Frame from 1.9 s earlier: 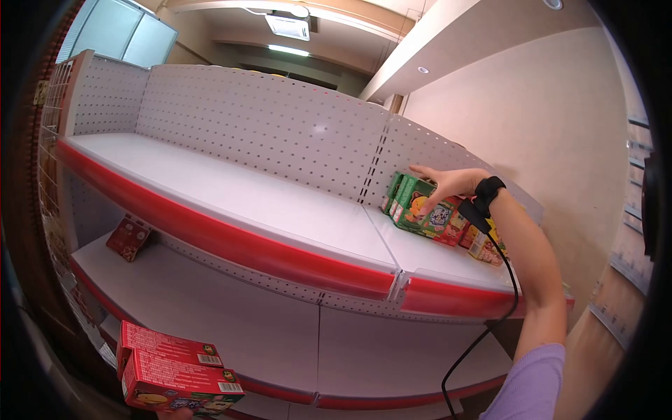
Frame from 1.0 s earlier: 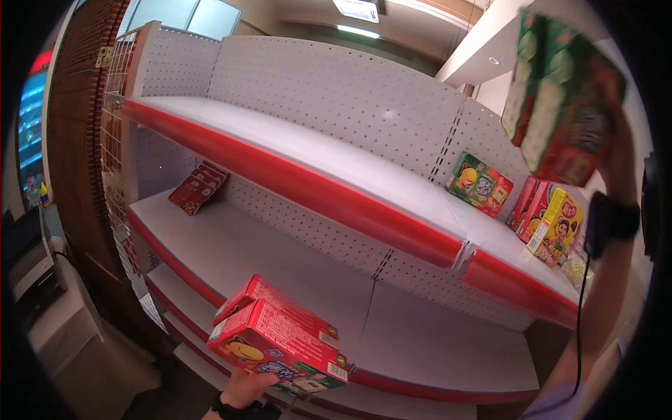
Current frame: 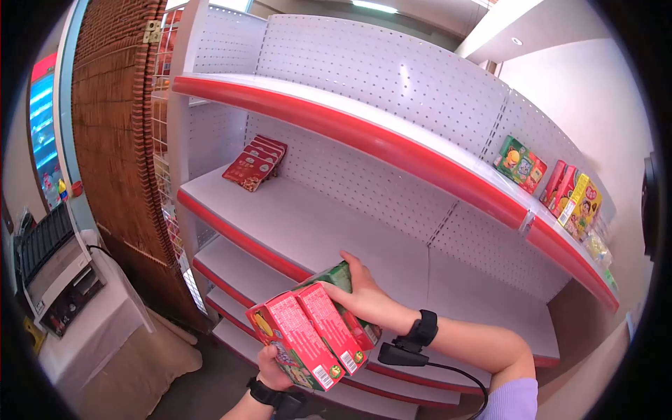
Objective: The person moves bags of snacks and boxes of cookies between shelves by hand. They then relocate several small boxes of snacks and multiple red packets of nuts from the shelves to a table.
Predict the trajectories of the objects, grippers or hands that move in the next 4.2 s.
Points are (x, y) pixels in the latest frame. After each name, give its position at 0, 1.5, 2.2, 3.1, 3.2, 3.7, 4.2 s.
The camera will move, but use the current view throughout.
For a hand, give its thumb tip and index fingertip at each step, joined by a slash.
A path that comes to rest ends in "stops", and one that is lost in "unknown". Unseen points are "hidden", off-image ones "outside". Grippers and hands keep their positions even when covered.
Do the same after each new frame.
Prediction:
pair of red cookie boxes: (309, 336) hidden (354, 321) hidden hidden hidden hidden
pair of green cookie boxes: (341, 294) (384, 254) (434, 314) hidden hidden hidden hidden
right hand: (321, 287)/(345, 253) (378, 273)/(398, 225) (429, 326)/(453, 285) unknown

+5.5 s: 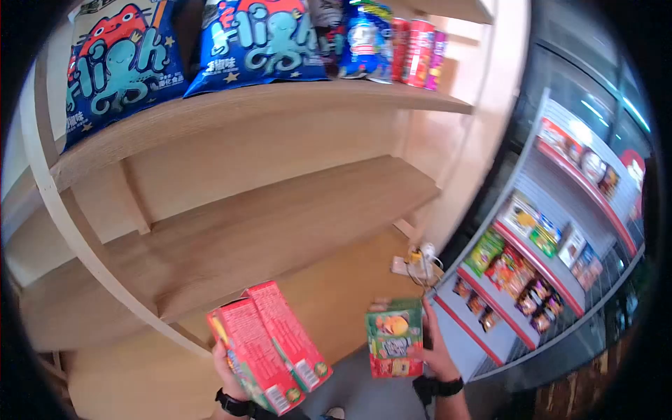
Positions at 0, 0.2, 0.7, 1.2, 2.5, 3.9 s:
pair of red cookie boxes: (267, 346) (239, 341) (180, 346) (204, 333) (156, 235) (136, 390)
pair of green cookie boxes: (396, 337) (318, 253) (239, 219) (162, 221) (162, 203) (162, 203)
left hand: (211, 340)/(235, 322) (183, 351)/(203, 323) (151, 372)/(154, 344) (186, 366)/(189, 345) (178, 327)/(157, 311) outside
right hand: (406, 351)/(424, 301) (341, 276)/(330, 200) (243, 222)/(214, 192) (165, 232)/(145, 200) (179, 247)/(160, 220) unknown

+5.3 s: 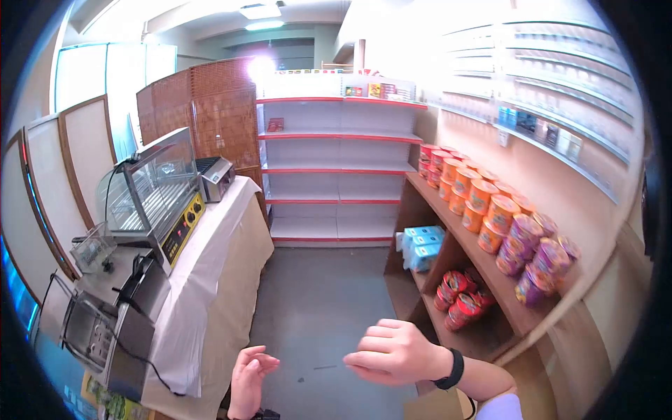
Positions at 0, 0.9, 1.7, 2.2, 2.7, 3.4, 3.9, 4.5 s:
single green cookie box: (354, 91) (354, 91) (354, 91) (351, 91) (337, 81) (326, 128) (324, 131) (334, 129)
left hand: (256, 361)/(267, 349) (303, 170)/(305, 170) (303, 128)/(302, 128) (298, 126)/(297, 125) (317, 121)/(314, 119) (331, 127)/(324, 126) (326, 129)/(324, 130) (331, 125)/(331, 126)
right hand: (356, 362)/(355, 360) (354, 146)/(355, 145) (349, 85)/(351, 84) (350, 89)/(349, 84) (337, 78)/(336, 75) (372, 88)/(371, 78) (372, 89)/(373, 83) (364, 95)/(370, 90)

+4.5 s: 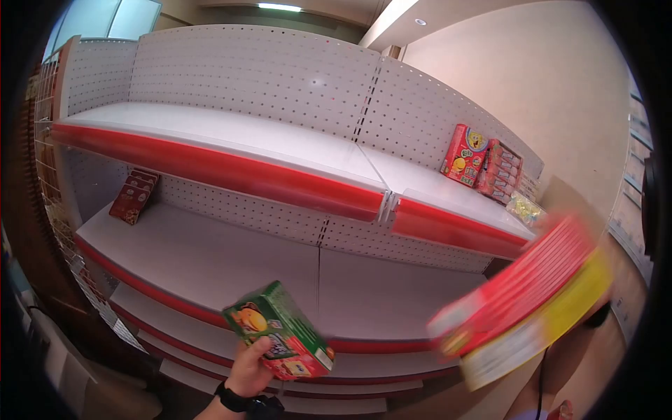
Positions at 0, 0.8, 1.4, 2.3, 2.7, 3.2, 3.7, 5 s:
single green cookie box: (279, 332) (262, 369) (225, 355) (175, 331) (157, 351) (130, 378) (189, 358) hidden
yellow snack box: (541, 320) (309, 348) (274, 357) (214, 328) (187, 338) (156, 361) (227, 356) hidden
red SpongeBob snack box: (511, 286) (352, 357) (302, 336) (243, 304) (204, 314) (161, 334) (251, 335) hidden
red SpongeBob snack box: (464, 155) (464, 155) (464, 155) (464, 155) (464, 155) (468, 153) (558, 204) hidden
left hand: (265, 339)/(270, 317) (250, 352)/(285, 348) (237, 324)/(272, 316) (280, 302)/(317, 293) (276, 297)/(306, 280) (258, 308)/(287, 286) (226, 328)/(261, 314) unknown
right hand: (540, 258)/(541, 208) (281, 321)/(282, 279) (214, 270)/(222, 245) (525, 72)/(491, 44) (490, 136)/(481, 110) (481, 156)/(472, 133) (581, 238)/(616, 185) unknown

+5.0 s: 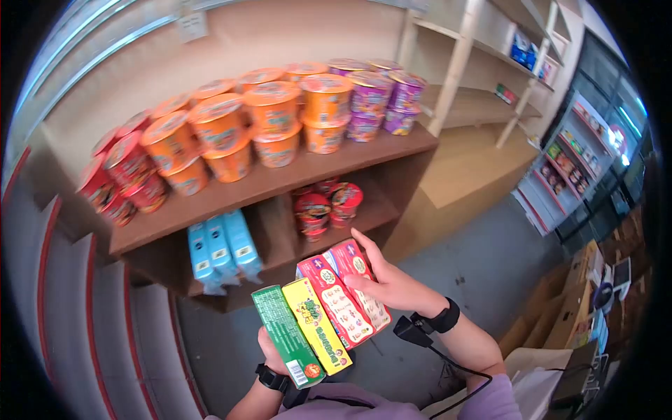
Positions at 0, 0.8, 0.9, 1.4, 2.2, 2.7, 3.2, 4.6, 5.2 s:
single green cookie box: (286, 336) (505, 218) (512, 213) (515, 172) (517, 132) (508, 126) (511, 125) (517, 103) (518, 104)
yellow snack box: (316, 325) (515, 224) (520, 218) (522, 177) (525, 137) (516, 130) (512, 125) (514, 94) (515, 94)
red SpongeBob snack box: (334, 300) (537, 208) (542, 202) (538, 160) (528, 132) (524, 99) (500, 79) stops
red SpongeBob snack box: (359, 281) (543, 206) (548, 198) (538, 158) (527, 130) (522, 92) (497, 73) stops
left hand: (259, 322)/(297, 300) (498, 202)/(510, 209) (505, 197)/(515, 203) (511, 162)/(513, 168) (517, 129)/(518, 136) (508, 124)/(509, 128) (508, 120)/(504, 122) (519, 98)/(513, 98) (518, 96)/(514, 96)
right hand: (347, 280)/(354, 234) (543, 218)/(545, 208) (547, 209)/(549, 200) (538, 169)/(536, 163) (533, 140)/(528, 140) (525, 104)/(521, 100) (498, 82)/(493, 76) (520, 102)/(512, 98) (521, 104)/(513, 100)

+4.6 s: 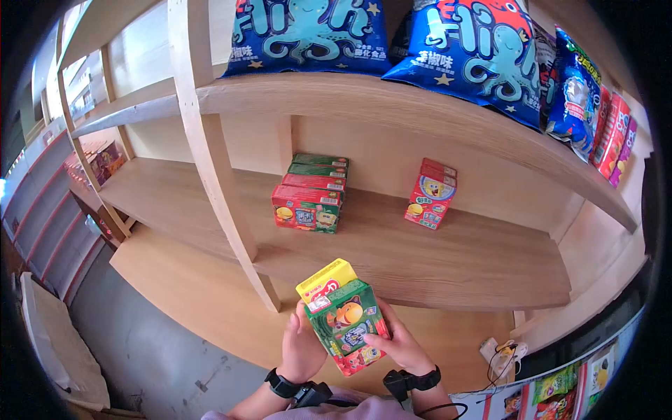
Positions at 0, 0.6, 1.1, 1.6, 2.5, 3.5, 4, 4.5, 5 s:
single green cookie box: (350, 328) (362, 336) (434, 309) (425, 309) (388, 318) (309, 333) (286, 320) (262, 321) (273, 313)
yellow snack box: (327, 281) (343, 287) (348, 311) (351, 312) (348, 323) (414, 267) (385, 198) (379, 176) (377, 173)
left hand: (305, 316)/(317, 293) (317, 306)/(330, 291) (317, 303)/(315, 285) (321, 305)/(321, 282) (331, 317)/(331, 293) (284, 331)/(299, 313) (261, 316)/(274, 301) (238, 317)/(254, 302) (254, 309)/(260, 294)
right hand: (364, 337)/(369, 298) (374, 346)/(379, 306) (446, 315)/(433, 301) (449, 311)/(428, 301) (419, 313)/(406, 305) (418, 286)/(428, 259) (390, 210)/(395, 193) (387, 182)/(386, 177) (420, 218)/(428, 213)

